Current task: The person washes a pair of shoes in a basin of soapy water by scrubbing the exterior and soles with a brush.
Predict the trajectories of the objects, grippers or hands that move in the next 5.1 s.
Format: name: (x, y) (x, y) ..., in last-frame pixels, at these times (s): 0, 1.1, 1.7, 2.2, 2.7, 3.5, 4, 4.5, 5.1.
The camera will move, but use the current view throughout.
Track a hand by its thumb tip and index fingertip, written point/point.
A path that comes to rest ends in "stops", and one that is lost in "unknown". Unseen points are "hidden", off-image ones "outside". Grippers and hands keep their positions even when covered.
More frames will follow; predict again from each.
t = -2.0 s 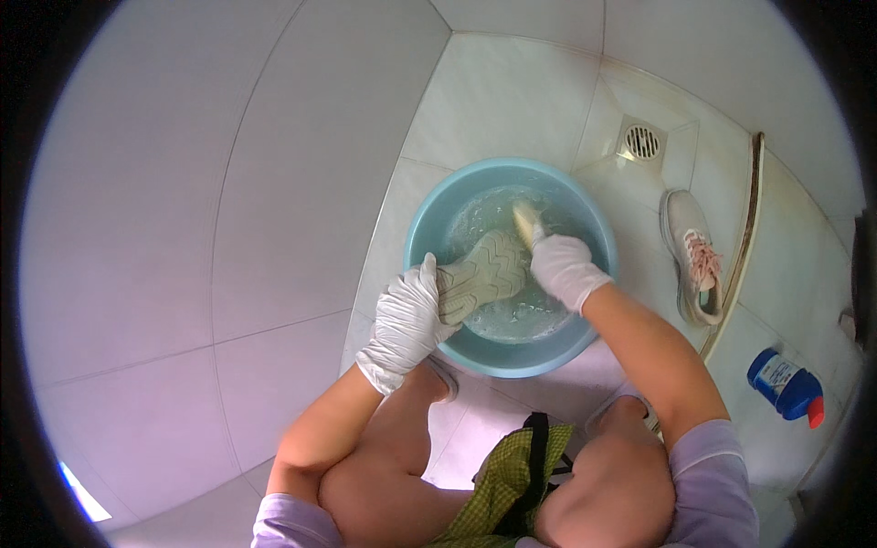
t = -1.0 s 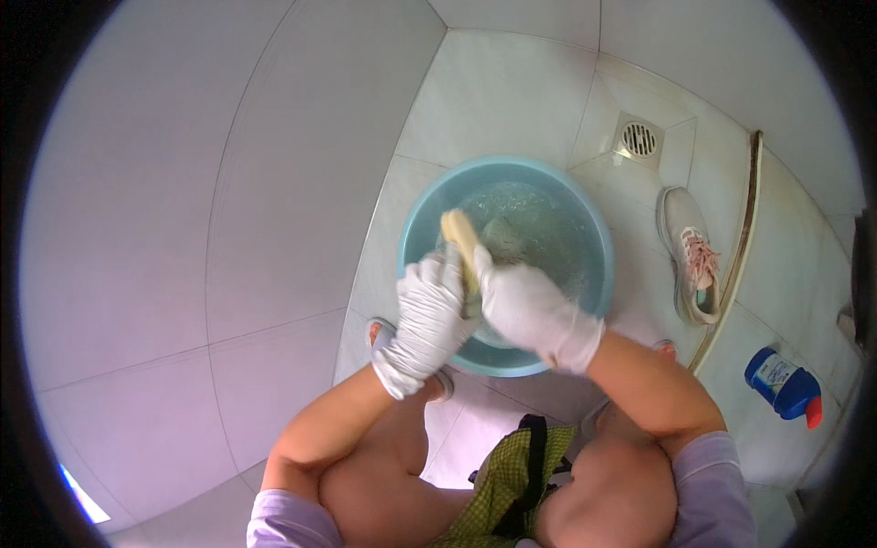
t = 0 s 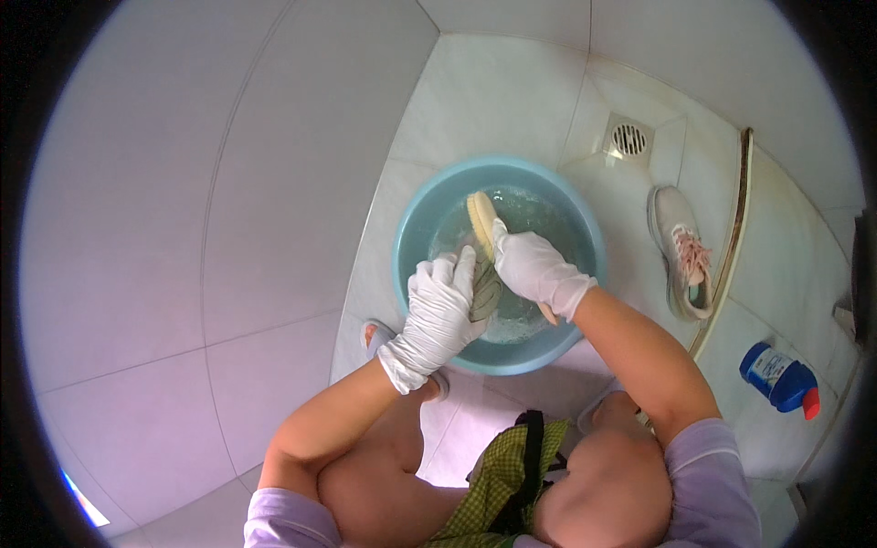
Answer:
beige sneaker with pink laces: (482, 284) (459, 251) (490, 252) (499, 273) (479, 259) (502, 169) (682, 178) (694, 208) (704, 240)
beige sneaker with pink laces: (681, 253) (681, 253) (681, 253) (681, 253) (681, 253) (681, 253) (731, 277) (726, 259) (474, 256)
cream-colored scrub brush: (485, 227) (426, 294) (520, 207) (588, 216) (702, 244) (709, 260) (748, 321) (761, 301) (550, 258)
left hand: (474, 312)/(459, 246) (452, 305)/(377, 233) (489, 313)/(462, 257) (466, 250)/(462, 258) (474, 252)/(500, 249) (491, 170)/(505, 158) (684, 195)/(685, 188) (665, 258)/(654, 231) (467, 291)/(468, 268)
right hand: (499, 255)/(502, 238) (495, 318)/(478, 271) (540, 239)/(543, 209) (600, 257)/(602, 232) (690, 283)/(701, 274) (691, 299)/(697, 290) (713, 335)/(726, 318) (705, 328)/(727, 302) (556, 299)/(553, 303)

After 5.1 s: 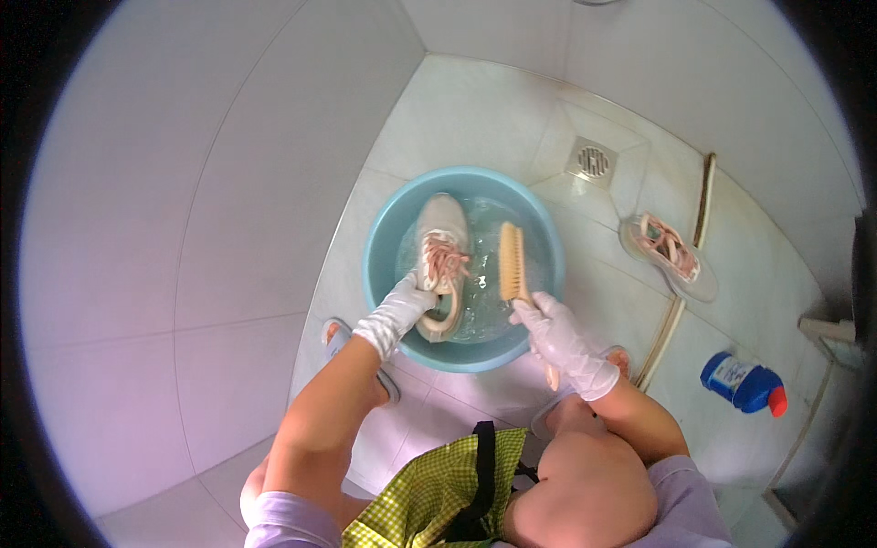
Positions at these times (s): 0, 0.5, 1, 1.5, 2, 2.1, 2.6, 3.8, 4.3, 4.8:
beige sneaker with pink laces: (441, 264) (447, 264) (450, 261) (445, 265) (461, 275) (462, 273) (452, 266) (459, 266) (460, 274) (452, 275)
cream-colored scrub brush: (514, 266) (483, 226) (477, 264) (450, 291) (459, 235) (463, 234) (450, 274) (458, 290) (466, 232) (460, 248)
left hand: (433, 297)/(435, 276) (427, 279)/(433, 282) (415, 252)/(446, 243) (433, 268)/(447, 266) (445, 264)/(453, 256) (444, 264)/(452, 256) (434, 265)/(449, 258) (439, 263)/(457, 259) (442, 254)/(465, 247) (412, 260)/(449, 246)
right hand: (518, 303)/(516, 309) (500, 267)/(500, 245) (499, 299)/(496, 265) (476, 320)/(473, 292) (488, 264)/(477, 234) (485, 271)/(483, 242) (471, 308)/(469, 278) (477, 321)/(470, 288) (479, 268)/(470, 225) (479, 284)/(471, 242)

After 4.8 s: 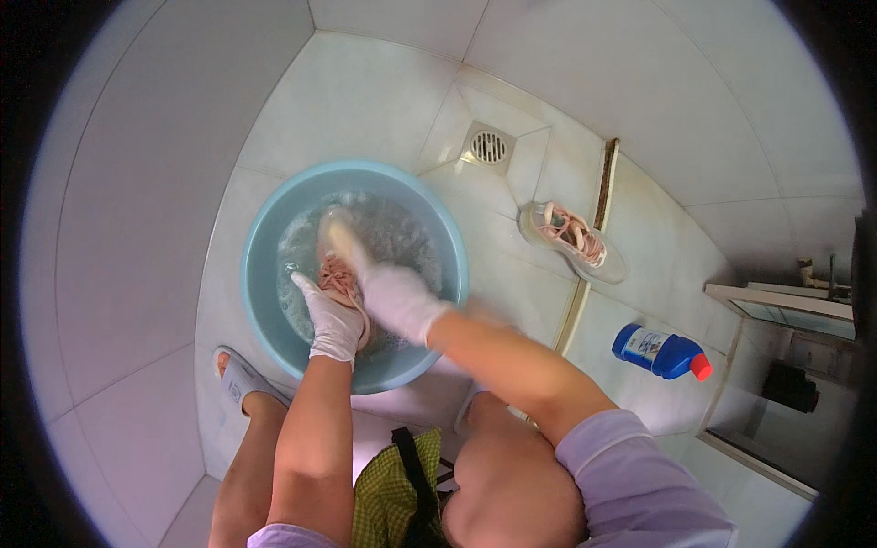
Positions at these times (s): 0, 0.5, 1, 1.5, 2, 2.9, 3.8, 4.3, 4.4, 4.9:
beige sneaker with pink laces: (341, 278) (335, 267) (327, 287) (328, 308) (270, 326) (301, 284) (278, 299) (270, 309) (285, 311) (269, 302)
cream-colored scrub brush: (348, 249) (330, 290) (324, 265) (368, 245) (270, 296) (327, 257) (314, 238) (310, 265) (327, 221) (308, 252)
left hand: (296, 267)/(335, 246) (310, 272)/(329, 259) (341, 293)/(349, 284) (360, 312)/(358, 302) (344, 323)/(338, 307) (312, 273)/(339, 266) (309, 276)/(333, 273) (299, 283)/(332, 291) (338, 283)/(360, 290) (318, 277)/(344, 270)
right hand: (373, 288)/(359, 242) (358, 316)/(341, 278) (358, 296)/(346, 261) (386, 274)/(378, 245) (353, 294)/(350, 269) (359, 282)/(358, 249) (352, 274)/(352, 228) (345, 305)/(339, 258) (362, 260)/(365, 222) (343, 264)/(352, 250)

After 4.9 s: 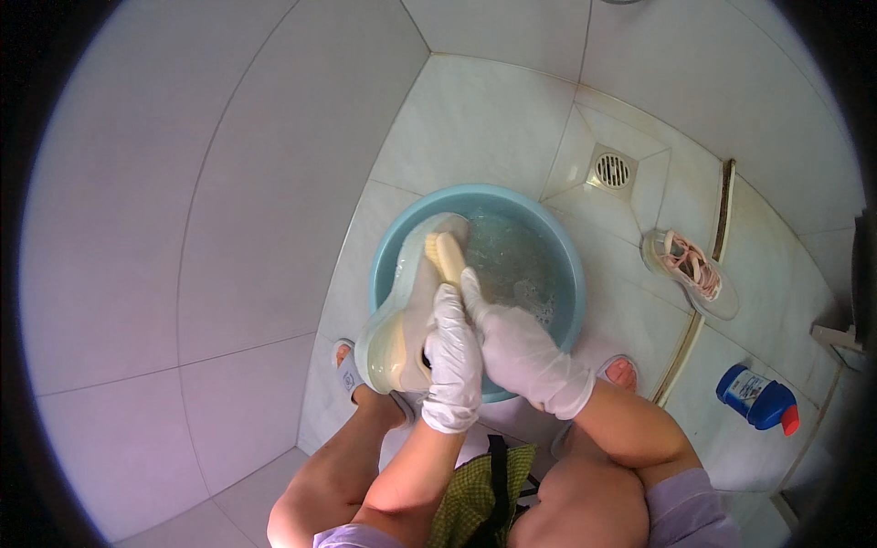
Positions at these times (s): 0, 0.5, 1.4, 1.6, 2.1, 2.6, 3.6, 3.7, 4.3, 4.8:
beige sneaker with pink laces: (410, 304) (466, 315) (411, 308) (429, 334) (446, 330) (428, 314) (473, 293) (471, 293) (464, 303) (462, 311)
cream-colored scrub brush: (449, 266) (500, 240) (456, 287) (478, 248) (496, 220) (502, 247) (500, 239) (498, 239) (513, 257) (508, 289)
left hand: (457, 289)/(481, 286) (464, 299)/(481, 300) (434, 291)/(463, 280) (438, 318)/(460, 319) (455, 318)/(482, 321) (407, 310)/(424, 295) (481, 320)/(462, 290) (478, 317)/(460, 288) (455, 291)/(438, 290) (459, 298)/(439, 295)
right hand: (481, 280)/(490, 268) (525, 268)/(524, 234) (485, 311)/(487, 276) (492, 302)/(494, 268) (498, 279)/(508, 240) (520, 274)/(523, 248) (521, 272)/(517, 234) (522, 272)/(517, 234) (517, 293)/(519, 276) (519, 302)/(525, 285)

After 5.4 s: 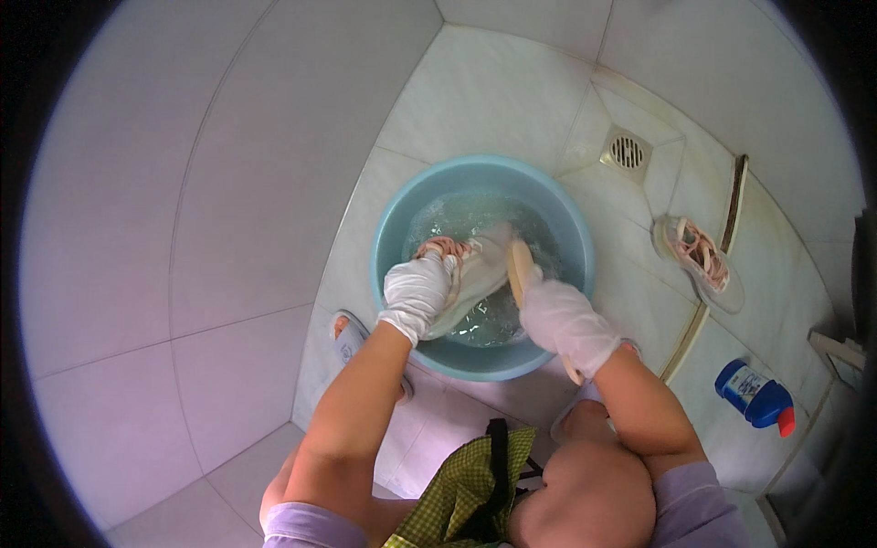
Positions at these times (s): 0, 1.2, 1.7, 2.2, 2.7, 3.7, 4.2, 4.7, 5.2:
beige sneaker with pink laces: (460, 275) (468, 267) (471, 260) (491, 249) (495, 246) (456, 250) (474, 243) (505, 253) (475, 273)
cream-colored scrub brush: (521, 274) (460, 302) (492, 236) (535, 229) (482, 252) (526, 322) (467, 265) (483, 257) (517, 262)
left hand: (454, 260)/(435, 259) (439, 243)/(437, 253) (443, 244)/(445, 246) (489, 243)/(486, 243) (455, 253)/(479, 244) (454, 237)/(478, 233) (455, 250)/(475, 242) (470, 250)/(496, 253) (486, 250)/(471, 261)
right hand: (534, 283)/(539, 263) (498, 321)/(499, 274) (513, 272)/(516, 235) (534, 257)/(552, 228) (505, 283)/(496, 245) (498, 304)/(501, 292) (504, 308)/(491, 269) (509, 291)/(508, 255) (531, 272)/(532, 257)

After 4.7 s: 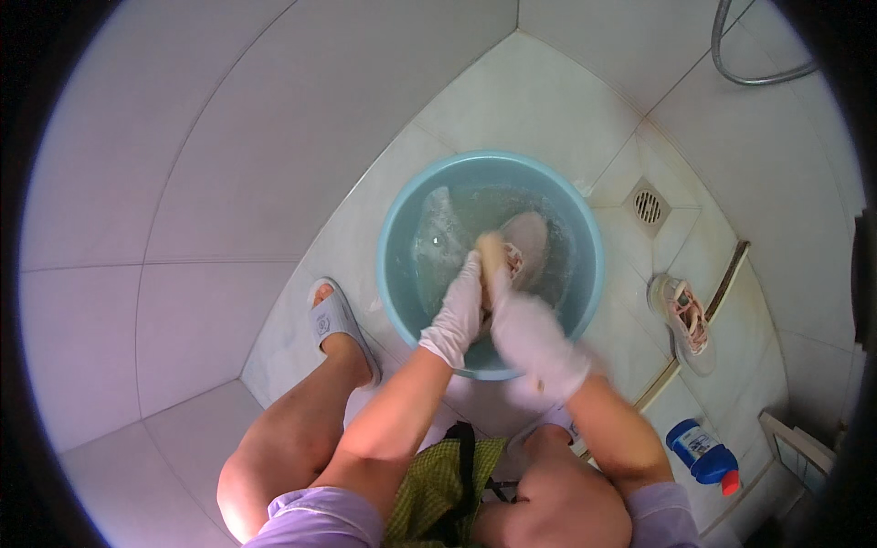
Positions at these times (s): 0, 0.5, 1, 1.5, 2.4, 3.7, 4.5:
beige sneaker with pink laces: (510, 266) (478, 277) (445, 285) (458, 292) (457, 299) (446, 298) (465, 300)
cream-colored scrub brush: (493, 264) (520, 277) (485, 274) (478, 260) (470, 272) (466, 274) (518, 236)
left hand: (478, 253)/(500, 263) (496, 259)/(475, 265) (427, 220)/(443, 242) (460, 228)/(463, 253) (448, 236)/(445, 263) (445, 229)/(436, 256) (456, 231)/(450, 261)
right hand: (511, 304)/(517, 269) (532, 290)/(533, 276) (504, 319)/(502, 290) (497, 292)/(497, 270) (487, 314)/(493, 281) (488, 313)/(495, 274) (521, 272)/(531, 238)

